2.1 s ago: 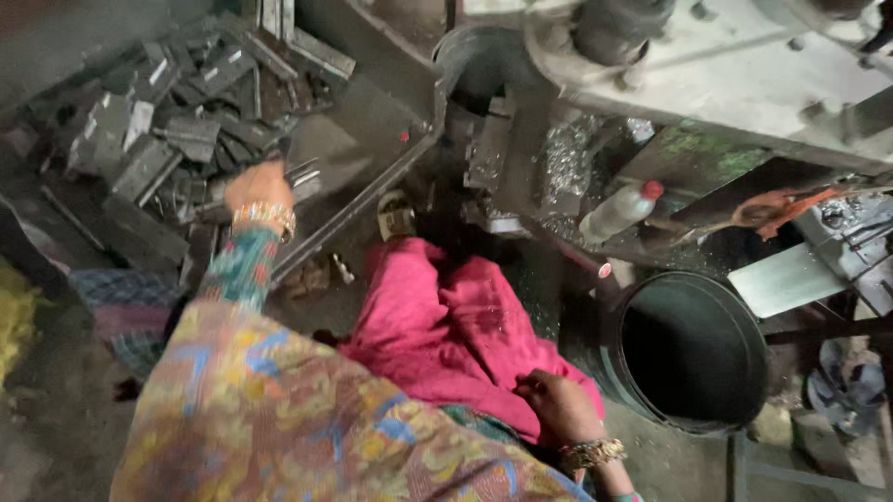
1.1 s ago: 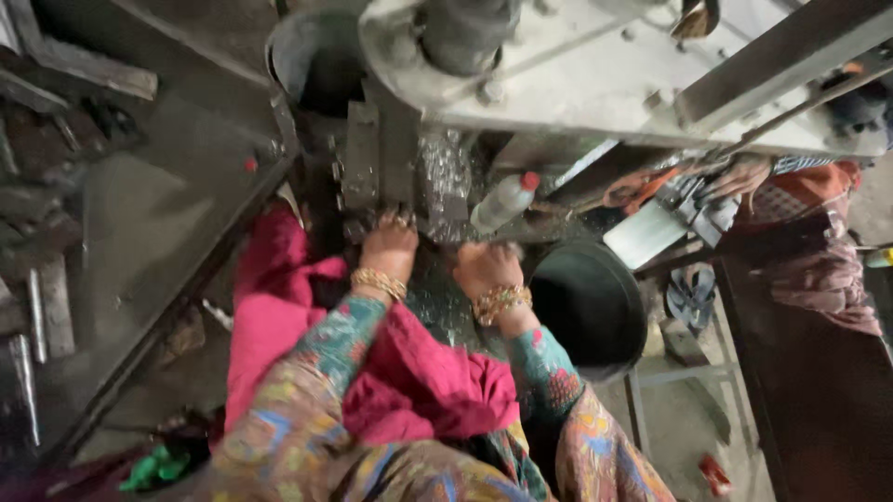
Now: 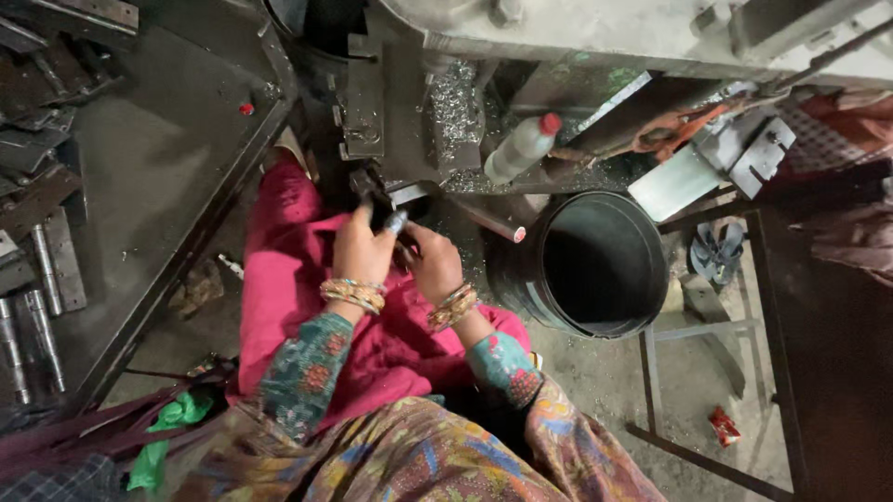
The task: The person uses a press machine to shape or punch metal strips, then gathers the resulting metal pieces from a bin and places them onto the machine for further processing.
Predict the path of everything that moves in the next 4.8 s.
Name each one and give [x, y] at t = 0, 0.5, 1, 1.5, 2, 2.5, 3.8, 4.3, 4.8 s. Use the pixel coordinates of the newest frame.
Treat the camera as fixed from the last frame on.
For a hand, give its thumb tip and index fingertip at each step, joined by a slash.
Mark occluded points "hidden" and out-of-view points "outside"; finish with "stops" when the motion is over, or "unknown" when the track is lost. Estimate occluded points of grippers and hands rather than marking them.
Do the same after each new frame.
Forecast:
metal press lever with red tip: [481, 213] [481, 213] [481, 213] [481, 213] [468, 211] [456, 245] [458, 209] [460, 213] [452, 207]
steel hinge: [370, 192] [359, 190] [317, 171] [349, 179] [396, 165] [396, 143] [397, 120] [387, 93] [375, 74]
steel hinge: [399, 230] [386, 195] [343, 157] [394, 200] [458, 148] stops
left hand: [402, 215]/[380, 212] [367, 198]/[365, 187] [323, 176]/[325, 168] [353, 187]/[336, 190] [410, 186]/[406, 155] [407, 161]/[405, 150] [409, 143]/[404, 117] [401, 124]/[397, 123] [390, 104]/[390, 85]
right hand: [405, 250]/[402, 224] [392, 220]/[396, 201] [355, 186]/[360, 170] [407, 191]/[406, 173] [470, 232]/[477, 232] [461, 256]/[479, 254] [450, 197]/[479, 221] [454, 212]/[480, 239] [449, 212]/[468, 222]

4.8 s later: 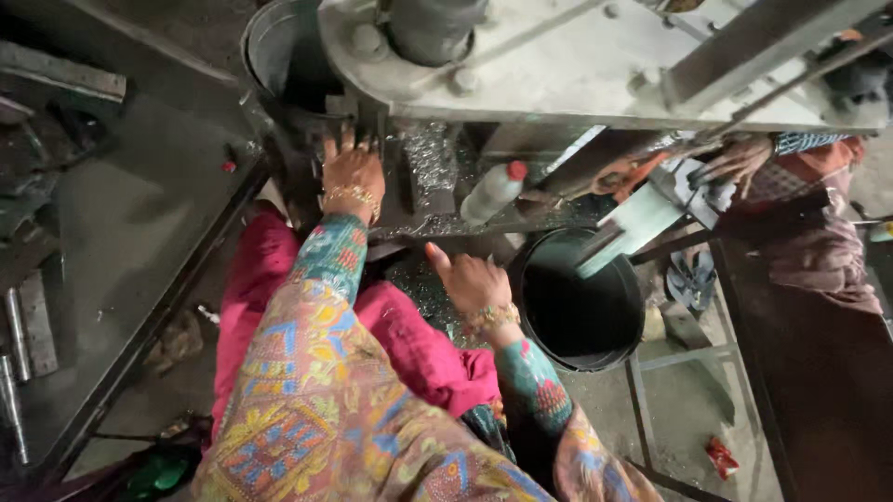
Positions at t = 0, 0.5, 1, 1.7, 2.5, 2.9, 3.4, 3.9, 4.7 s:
metal press lever with red tip: [438, 259] [442, 264] [445, 257] [447, 259] [444, 296] [447, 301] [442, 268] [450, 257] [445, 253]
steel hinge: [434, 197] [426, 229] [383, 215] [388, 178] [382, 175] [382, 158] hidden hidden hidden
left hand: [376, 163]/[376, 145] [395, 238]/[402, 220] [392, 247]/[389, 230] [396, 204]/[390, 208] [392, 197]/[388, 201] [386, 181]/[383, 169] [370, 209]/[366, 198] [73, 385]/[61, 392] [74, 389]/[39, 397]
right hand: [436, 261]/[455, 269] [428, 259]/[456, 277] [426, 254]/[462, 271] [439, 252]/[466, 279] [444, 293]/[464, 309] [450, 302]/[468, 311] [442, 269]/[470, 284] [451, 259]/[478, 261] [448, 253]/[464, 243]

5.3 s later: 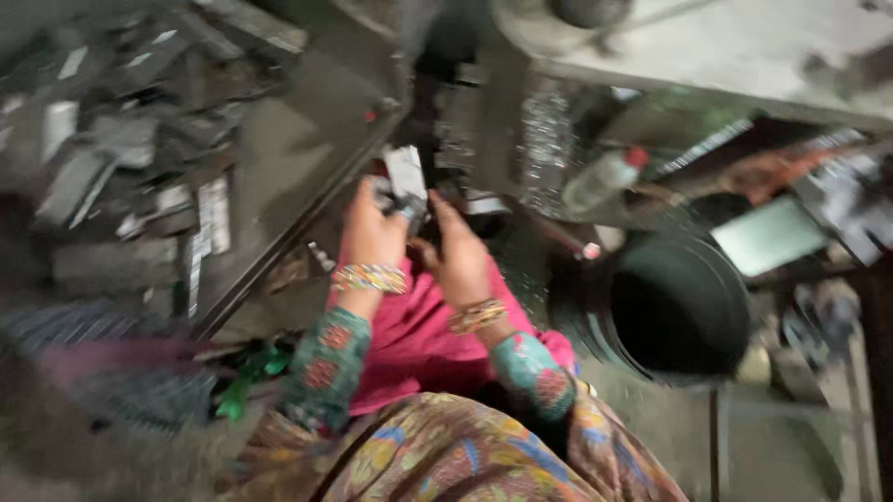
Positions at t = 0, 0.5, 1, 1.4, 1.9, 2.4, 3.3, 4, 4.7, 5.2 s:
metal press lever with red tip: [553, 231] [553, 231] [521, 229] [517, 257] [517, 257] [514, 258] [514, 250] [522, 227] [514, 262] [513, 259]
steel hinge: [391, 199] [446, 182] [469, 159] [469, 146] [473, 135] [472, 114] [469, 97] hidden hidden hidden
steel hinge: [407, 179] [509, 184] [532, 166] [532, 166] [532, 166] [532, 166] [532, 166] [514, 146] [471, 141] [475, 119]
left hand: [402, 210]/[388, 189] [464, 182]/[462, 168] [473, 183]/[476, 167] [476, 175]/[480, 162] [474, 169]/[472, 158] [481, 148]/[481, 130] [470, 129]/[473, 112] [525, 156]/[530, 142] [473, 176]/[473, 172] [480, 168]/[472, 163]
right hand: [414, 241]/[436, 191] [516, 204]/[521, 188] [526, 244]/[534, 245] [509, 268]/[529, 273] [516, 269]/[534, 277] [512, 274]/[527, 272] [511, 268]/[517, 266] [516, 228]/[533, 234] [514, 281]/[531, 285] [509, 270]/[527, 275]

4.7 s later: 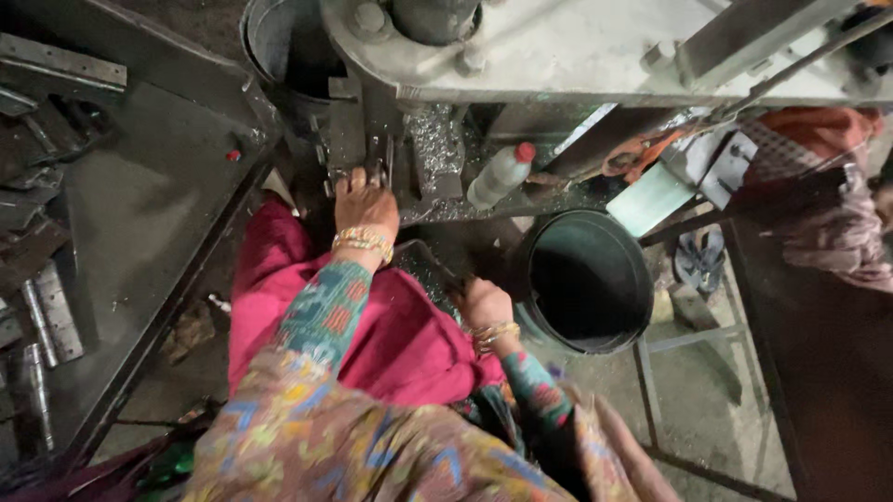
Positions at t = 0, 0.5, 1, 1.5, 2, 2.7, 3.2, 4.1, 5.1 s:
metal press lever with red tip: [446, 276] [445, 273] [440, 269] [446, 278] [463, 263] [465, 253] [457, 253] [465, 247] [455, 240]
steel hinge: [380, 165] [379, 141] [375, 127] [379, 124] [390, 123] stops
steel hinge: hidden hidden hidden hidden [75, 406] [96, 369] [110, 344] [400, 214] [386, 171]
left hand: [390, 198]/[389, 192] [395, 188]/[387, 183] [389, 171]/[383, 168] [388, 151]/[387, 150] [166, 269]/[148, 266] [147, 281]/[113, 265] [124, 347]/[93, 322] [419, 235]/[419, 231] [393, 203]/[390, 203]
right hand: [450, 294]/[468, 294] [443, 285]/[462, 285] [441, 289]/[457, 289] [450, 287]/[468, 289] [470, 241]/[484, 227] [473, 235]/[484, 229] [466, 238]/[481, 230] [451, 255]/[462, 214] [456, 248]/[475, 254]

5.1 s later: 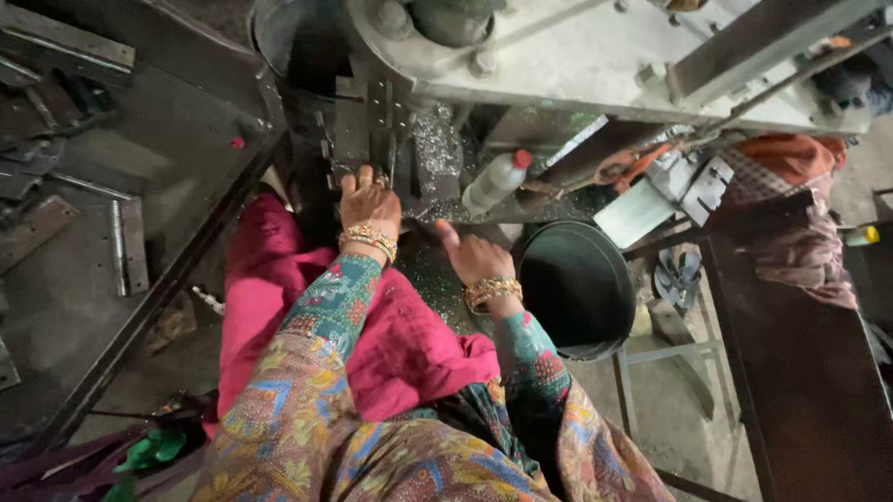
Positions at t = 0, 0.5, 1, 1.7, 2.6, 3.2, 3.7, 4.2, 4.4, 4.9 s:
metal press lever with red tip: [446, 237] [446, 225] [450, 236] [439, 278] [457, 245] [439, 277] [443, 279] [441, 277] [451, 256] [454, 280]
steel hinge: [382, 165] [389, 140] [386, 132] [372, 117] hidden hidden hidden hidden hidden hidden
steel hinge: [441, 190] [441, 190] [441, 190] [441, 190] [400, 168] [376, 165] [387, 153] [384, 133] [386, 127] [390, 114]
left hand: [387, 198]/[384, 198] [400, 188]/[391, 191] [394, 176]/[390, 174] [384, 144]/[380, 134] [400, 162]/[397, 174] [388, 194]/[386, 188] [399, 185]/[391, 178] [394, 175]/[386, 163] [391, 161]/[385, 164] [387, 166]/[379, 143]
right hand: [447, 245]/[466, 252] [439, 221]/[470, 245] [454, 249]/[467, 245] [446, 287]/[461, 293] [471, 204]/[480, 217] [443, 275]/[460, 285] [449, 278]/[466, 293] [447, 284]/[447, 277] [447, 249]/[465, 261] [459, 286]/[476, 293]

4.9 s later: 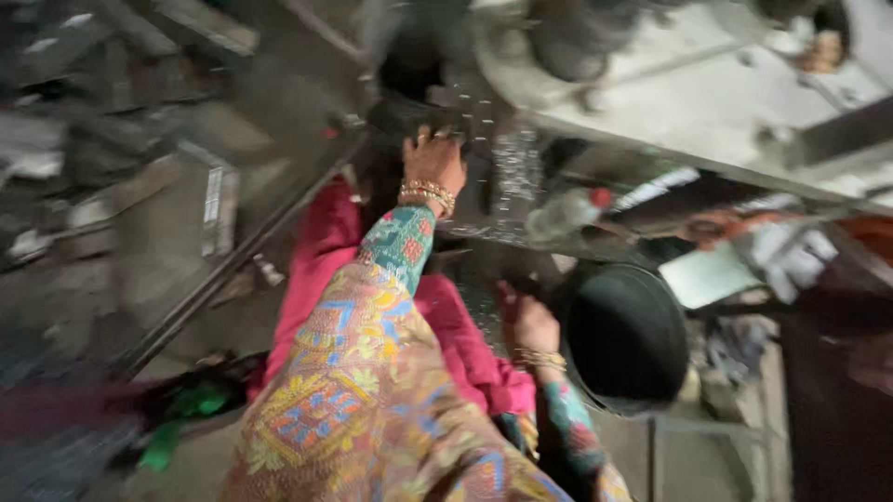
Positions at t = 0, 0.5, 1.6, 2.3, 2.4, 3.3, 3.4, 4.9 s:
metal press lever with red tip: [501, 290] [500, 274] [508, 258] [495, 282] [496, 281] [505, 253] [487, 283] [521, 245]
steel hinge: [218, 209] [210, 184] [489, 189] [468, 161] [473, 158] [473, 134] [466, 123] hidden
left hand: [462, 165]/[458, 141] [221, 193]/[219, 197] [475, 210]/[486, 190] [462, 191]/[459, 167] [462, 191]/[466, 162] [469, 169]/[464, 147] [467, 167]/[466, 141] [464, 217]/[464, 199]
right hand: [505, 297]/[520, 308] [515, 254]/[527, 274] [497, 274]/[531, 239] [497, 284]/[510, 303] [499, 283]/[505, 308] [506, 255]/[519, 285] [492, 287]/[505, 304] [526, 229]/[535, 255]

